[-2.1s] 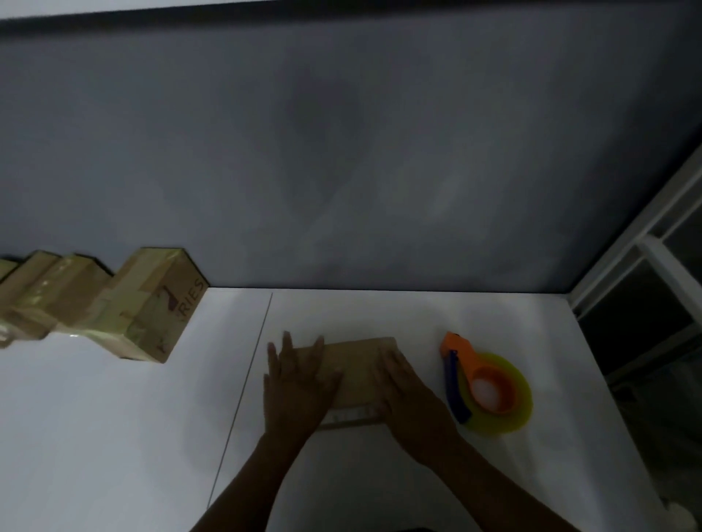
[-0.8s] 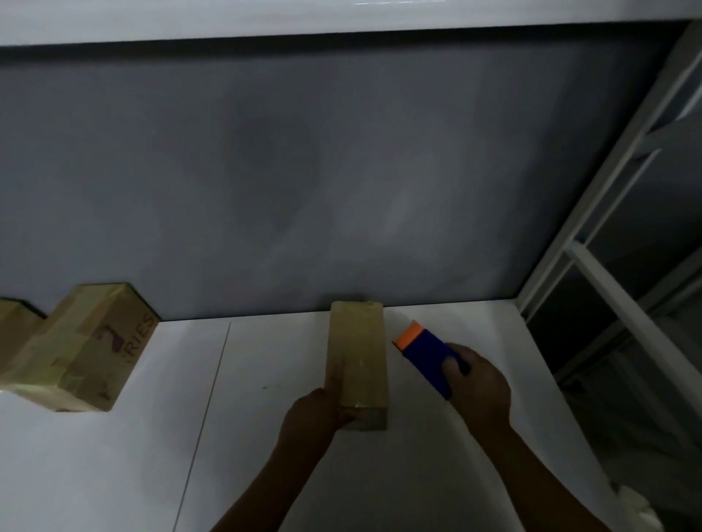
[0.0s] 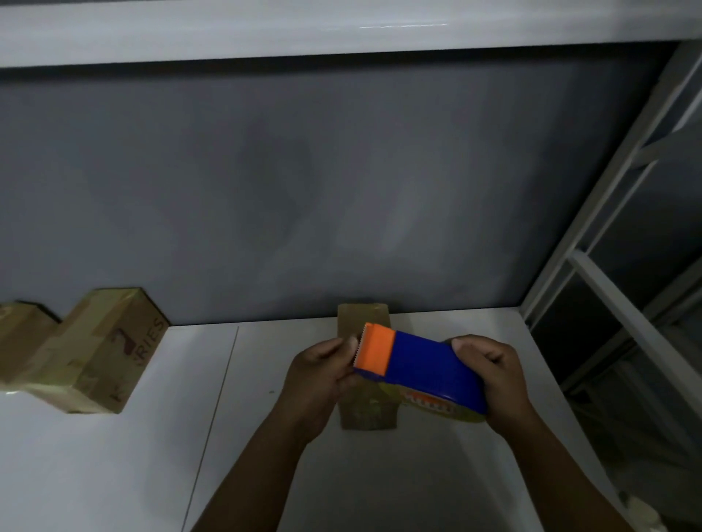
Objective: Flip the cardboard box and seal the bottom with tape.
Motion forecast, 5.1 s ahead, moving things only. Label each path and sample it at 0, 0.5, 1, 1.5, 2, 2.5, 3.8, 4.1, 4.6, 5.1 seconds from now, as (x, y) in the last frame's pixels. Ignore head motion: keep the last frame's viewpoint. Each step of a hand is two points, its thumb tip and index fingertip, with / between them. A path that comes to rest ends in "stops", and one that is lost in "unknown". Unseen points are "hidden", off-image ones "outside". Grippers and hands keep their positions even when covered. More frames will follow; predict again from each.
medium cardboard box: (362, 367) (362, 367) (362, 367) (362, 367) (362, 367) (362, 367) (361, 364) (371, 361) (379, 363) (383, 364)
orange and blue tape dispenser: (423, 372) (430, 379) (429, 378) (418, 380) (443, 384) (433, 392) (419, 400) (416, 407) (463, 424) (475, 429)
left hand: (353, 343)/(362, 337) (364, 345)/(371, 345) (351, 341)/(372, 348) (344, 354)/(350, 349) (324, 365)/(325, 359) (330, 386)/(333, 385) (337, 384)/(328, 373) (359, 368)/(355, 345) (364, 370)/(353, 343) (368, 372)/(356, 345)
right hand: (455, 341)/(436, 350) (458, 350)/(442, 364) (461, 348)/(440, 360) (442, 364)/(423, 350) (449, 379)/(436, 364) (415, 374)/(420, 377) (410, 382)/(420, 394) (405, 391)/(414, 398) (461, 409)/(459, 410) (477, 418)/(473, 412)

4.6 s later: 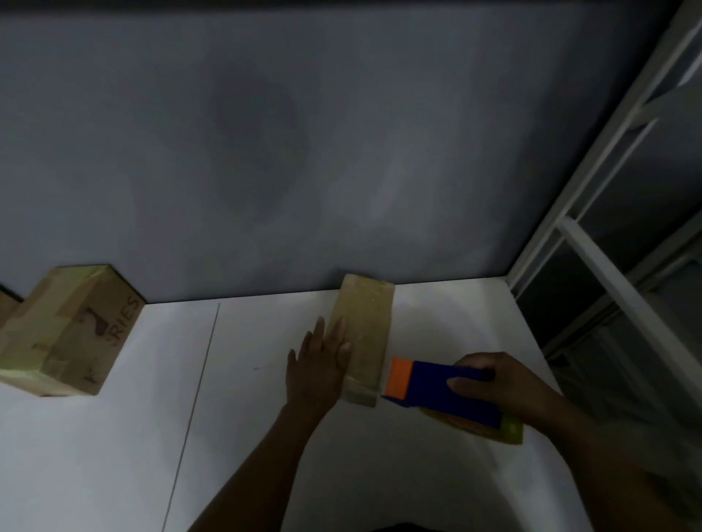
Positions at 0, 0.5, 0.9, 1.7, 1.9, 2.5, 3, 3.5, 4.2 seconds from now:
medium cardboard box: (364, 338) (367, 338) (372, 337) (374, 333) (361, 330) (346, 345) stops
orange and blue tape dispenser: (450, 396) (462, 400) (458, 401) (451, 402) (447, 366) (453, 368) stops
left hand: (350, 344)/(338, 317) (354, 346)/(342, 319) (364, 366)/(353, 327) (382, 352)/(366, 316) (374, 350)/(353, 313) (348, 359)/(340, 339) (355, 346)/(341, 320) (325, 358)/(316, 337) (335, 395)/(328, 377)
right hand: (448, 381)/(446, 382) (464, 388)/(459, 382) (450, 385)/(449, 386) (442, 381)/(448, 392) (449, 356)/(453, 346) (416, 384)/(432, 341) (351, 393)/(376, 351) (374, 375)/(380, 356) (387, 421)/(377, 383)

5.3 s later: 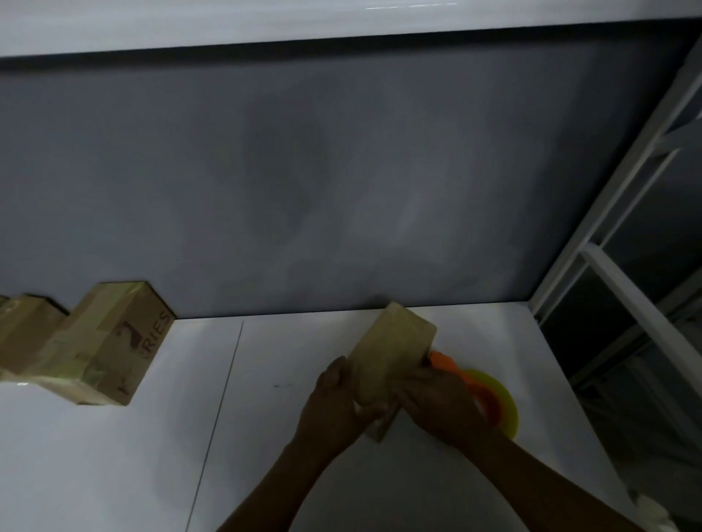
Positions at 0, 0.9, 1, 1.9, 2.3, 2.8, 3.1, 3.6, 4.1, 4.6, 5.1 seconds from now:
medium cardboard box: (387, 364) (347, 380) (349, 379) (362, 353) (363, 356) (363, 356) (363, 356) (363, 356) (363, 356) (363, 356) (364, 349)
orange and blue tape dispenser: (479, 397) (479, 397) (479, 397) (455, 379) (451, 352) (446, 362) (446, 363) (449, 383) (434, 377) (428, 382) (423, 391)
left hand: (389, 403)/(352, 354) (356, 386)/(328, 358) (351, 378)/(326, 349) (349, 357)/(350, 331) (374, 308)/(386, 329) (376, 321)/(381, 324) (352, 320)/(352, 325) (327, 381)/(332, 379) (331, 386)/(336, 393) (333, 388)/(334, 385) (353, 349)/(346, 338)
right hand: (395, 392)/(393, 393) (391, 390)/(385, 362) (392, 397)/(388, 367) (463, 381)/(461, 371) (491, 328)/(469, 331) (472, 331)/(451, 324) (453, 350)/(441, 323) (435, 358)/(437, 363) (417, 355)/(428, 361) (416, 360)/(426, 373) (412, 371)/(418, 380)

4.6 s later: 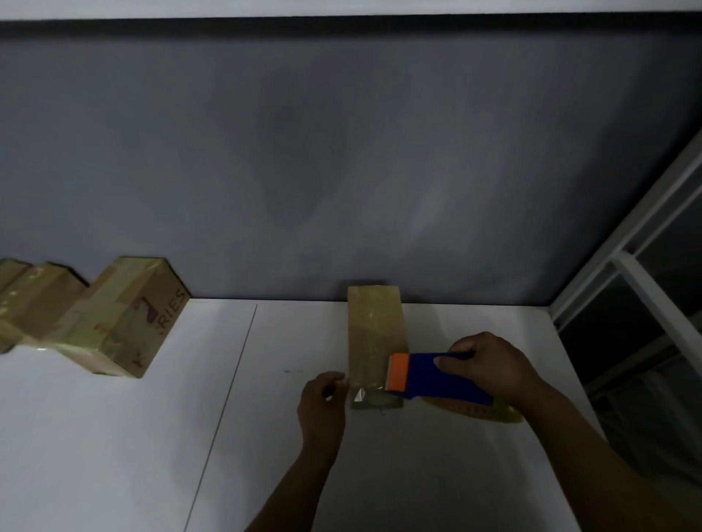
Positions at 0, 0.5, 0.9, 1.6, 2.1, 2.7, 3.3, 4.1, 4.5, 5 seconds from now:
orange and blue tape dispenser: (448, 382) (442, 390) (449, 394) (471, 402) (447, 387) (472, 379) (480, 398) stops
left hand: (345, 378)/(346, 376) (369, 342)/(361, 329) (374, 350)/(360, 317) (387, 349)/(380, 333) (388, 358)/(380, 326) (384, 362)/(374, 330) (380, 372)/(369, 344) (375, 369)/(364, 332) (359, 408)/(366, 379) (355, 402)/(355, 380)
right hand: (433, 358)/(443, 372) (429, 369)/(435, 378) (450, 381)/(448, 378) (459, 382)/(474, 389) (442, 366)/(454, 368) (467, 373)/(474, 356) (419, 380)/(414, 377) (382, 390)/(424, 365) (385, 426)/(380, 381) (396, 414)/(387, 402)

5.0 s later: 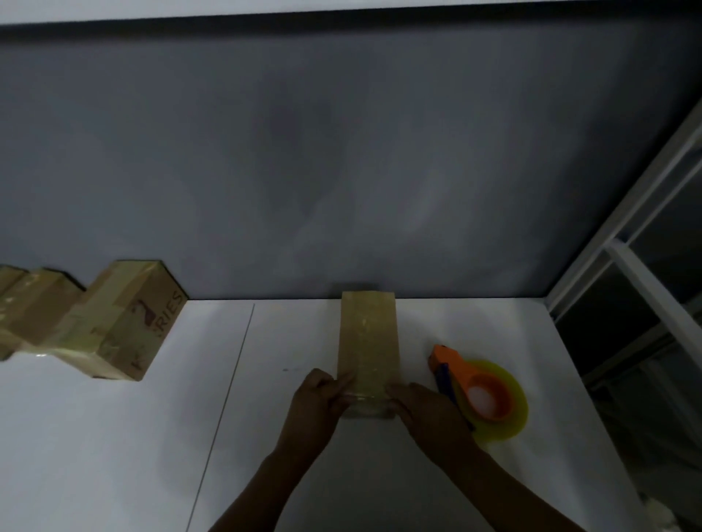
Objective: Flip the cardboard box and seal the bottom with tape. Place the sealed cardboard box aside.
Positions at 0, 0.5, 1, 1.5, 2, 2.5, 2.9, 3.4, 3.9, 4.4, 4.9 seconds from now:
medium cardboard box: (369, 351) (368, 352) (369, 350) (368, 347) (369, 343) (354, 349) (249, 367) (38, 452) (11, 408) outside outside
left hand: (353, 398)/(353, 376) (351, 416)/(351, 385) (356, 393)/(351, 374) (350, 416)/(345, 391) (333, 364)/(340, 339) (338, 363)/(330, 347) (200, 406)/(206, 382) outside outside outside outside
right hand: (394, 408)/(385, 397) (386, 403)/(385, 390) (380, 397)/(384, 382) (402, 400)/(387, 388) (405, 358)/(395, 338) (377, 358)/(372, 345) (259, 391)/(258, 373) outside/(7, 470) outside outside outside

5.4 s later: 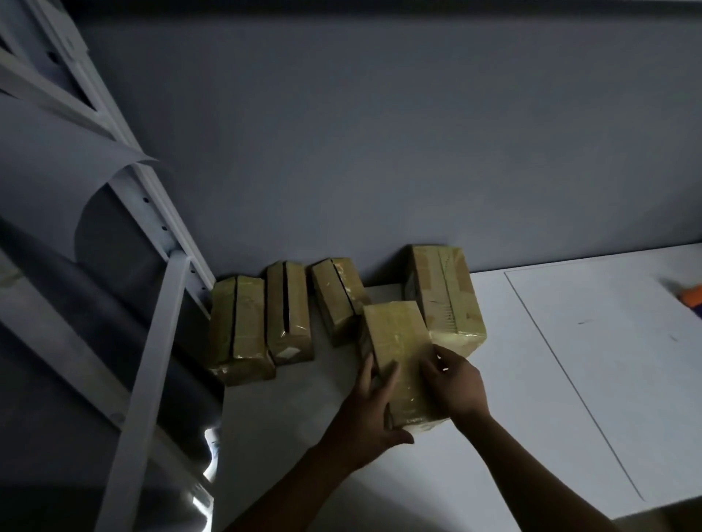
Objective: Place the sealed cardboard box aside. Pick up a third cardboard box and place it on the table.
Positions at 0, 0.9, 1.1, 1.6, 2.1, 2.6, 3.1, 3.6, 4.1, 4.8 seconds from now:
medium cardboard box: (399, 362) (390, 296) (391, 298) (393, 302) (393, 302) (393, 302) (393, 302) (393, 302) (393, 302) hidden
small cardboard box with tape scraps: (339, 297) (339, 297) (339, 297) (339, 299) (344, 317) (331, 383) (361, 406) (557, 443) outside outside
left hand: (416, 433)/(397, 357) (401, 332)/(387, 283) (400, 334)/(386, 284) (355, 312)/(341, 286) (363, 326)/(344, 301) (321, 393)/(303, 369) (341, 444)/(326, 405) (558, 470)/(533, 423) outside outside/(698, 295)
right hand: (423, 352)/(428, 344) (444, 333)/(445, 309) (441, 329)/(443, 310) (390, 317)/(388, 301) (387, 318)/(380, 294) (346, 368)/(338, 344) (388, 430)/(386, 384) (617, 476)/(634, 432) outside outside

